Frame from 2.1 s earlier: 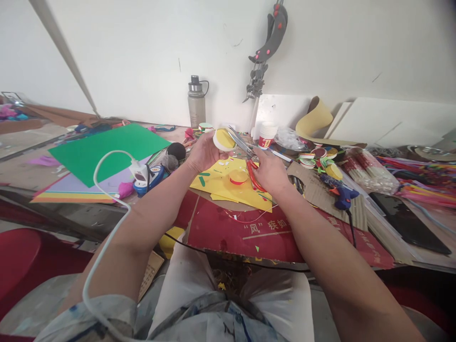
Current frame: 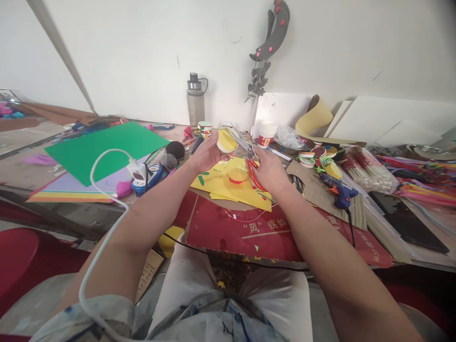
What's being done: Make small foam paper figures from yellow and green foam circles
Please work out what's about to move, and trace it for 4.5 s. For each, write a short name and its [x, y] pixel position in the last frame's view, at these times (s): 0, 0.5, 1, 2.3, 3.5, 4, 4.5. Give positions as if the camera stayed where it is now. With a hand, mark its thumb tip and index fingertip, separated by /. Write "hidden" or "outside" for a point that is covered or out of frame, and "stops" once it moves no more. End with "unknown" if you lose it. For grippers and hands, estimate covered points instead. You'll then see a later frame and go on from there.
left hand: [217, 123]/[232, 131] [209, 116]/[231, 126] [209, 117]/[231, 128] [213, 118]/[235, 131] [214, 119]/[236, 133] [209, 116]/[232, 127] [215, 120]/[236, 131]

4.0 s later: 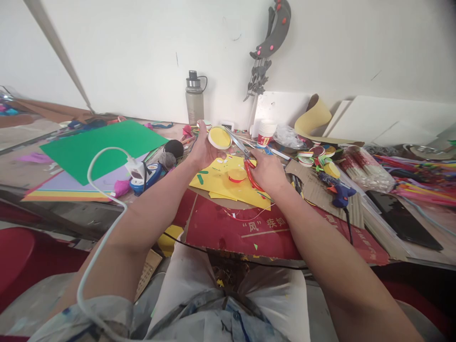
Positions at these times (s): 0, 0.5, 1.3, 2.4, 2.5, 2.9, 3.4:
scissors with red and yellow handles: [248, 155] [249, 154] [247, 156] [246, 158] [246, 158] [260, 157] [262, 164]
left hand: [208, 115]/[231, 126] [214, 118]/[235, 130] [211, 115]/[233, 130] [208, 115]/[228, 144] [209, 115]/[230, 143] [210, 118]/[228, 126] [222, 132]/[228, 128]
right hand: [251, 162]/[249, 156] [250, 161]/[251, 153] [250, 163]/[248, 155] [248, 164]/[247, 160] [248, 163]/[247, 159] [261, 163]/[265, 161] [261, 166]/[266, 165]

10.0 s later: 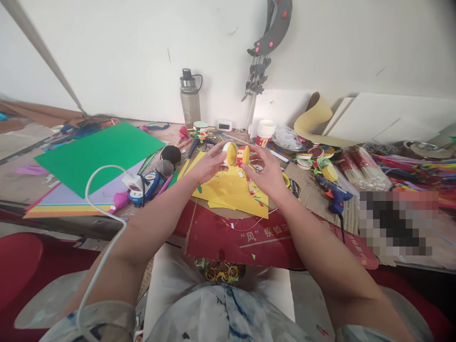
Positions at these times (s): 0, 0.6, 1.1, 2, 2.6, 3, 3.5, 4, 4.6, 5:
white paper cup ring with yellow foam circle: [229, 153] [233, 156] [234, 159] [239, 151] [237, 158] stops
left hand: [228, 152]/[234, 142] [237, 163]/[243, 145] [238, 165]/[247, 154] [239, 167]/[237, 154] [234, 156]/[236, 158] [229, 151]/[234, 157] [239, 160]/[234, 163] [235, 156]/[237, 155] [231, 153]/[236, 153] [233, 157]/[238, 152]
right hand: [241, 165]/[245, 147] [237, 168]/[239, 147] [234, 170]/[238, 151] [242, 161]/[245, 160] [244, 159]/[246, 165] [244, 159]/[246, 165] [234, 173]/[242, 151] [239, 171]/[241, 144] [234, 173]/[237, 148] [236, 172]/[238, 147]

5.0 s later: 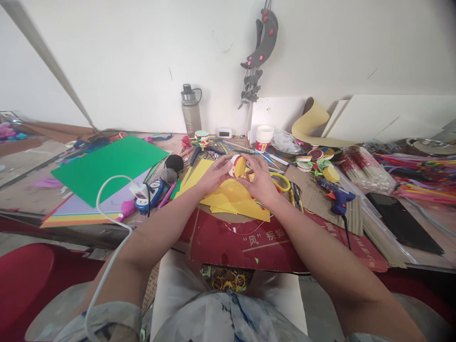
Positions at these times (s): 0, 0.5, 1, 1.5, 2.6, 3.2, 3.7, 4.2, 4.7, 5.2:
white paper cup ring with yellow foam circle: [234, 164] [235, 165] [234, 165] [234, 165] [220, 158] [231, 165] [230, 166] [236, 167] [239, 165] [228, 155]
scissors with red and yellow handles: [278, 181] [278, 181] [278, 181] [278, 181] [278, 181] [278, 181] [278, 181] [278, 181] [278, 181] [262, 178]
red paper cup ring with yellow foam circle: [239, 166] [240, 166] [240, 167] [239, 167] [231, 196] stops
left hand: [233, 163]/[237, 158] [235, 165]/[240, 156] [235, 167]/[240, 155] [233, 164]/[238, 156] [214, 143]/[225, 152] [222, 145]/[241, 163] [220, 145]/[241, 164] [231, 151]/[244, 158] [233, 168]/[245, 163] [232, 170]/[231, 145]
right hand: [237, 177]/[237, 153] [235, 177]/[237, 153] [235, 178]/[237, 154] [234, 178]/[237, 154] [231, 185]/[232, 180] [244, 166]/[240, 156] [240, 170]/[236, 160] [242, 164]/[244, 167] [241, 167]/[248, 170] [265, 176]/[272, 174]

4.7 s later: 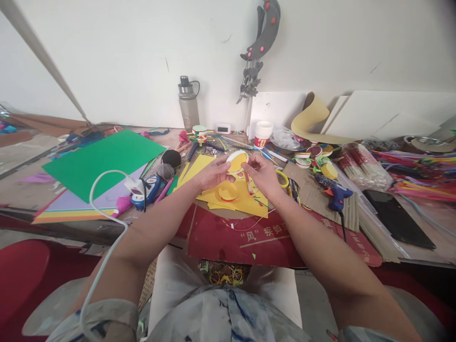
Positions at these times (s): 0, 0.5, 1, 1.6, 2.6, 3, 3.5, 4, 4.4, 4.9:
white paper cup ring with yellow foam circle: [237, 161] [226, 151] [218, 151] [212, 145] [211, 146] stops
scissors with red and yellow handles: [281, 178] [260, 173] [260, 168] [253, 159] [240, 178] stops
left hand: [231, 164]/[243, 159] [230, 166]/[229, 140] [227, 164]/[222, 142] [206, 137]/[215, 138] [204, 137]/[213, 134] [206, 140]/[215, 137] [208, 141]/[217, 137] [208, 140]/[216, 137] [208, 143]/[218, 137] [207, 139]/[217, 138]
right hand: [239, 163]/[246, 166] [263, 172]/[270, 171] [263, 177]/[264, 167] [242, 170]/[243, 159] [225, 179]/[237, 186] [226, 179]/[237, 184] [228, 178]/[236, 185] [229, 180]/[236, 185] [230, 181]/[241, 187] [224, 183]/[240, 187]

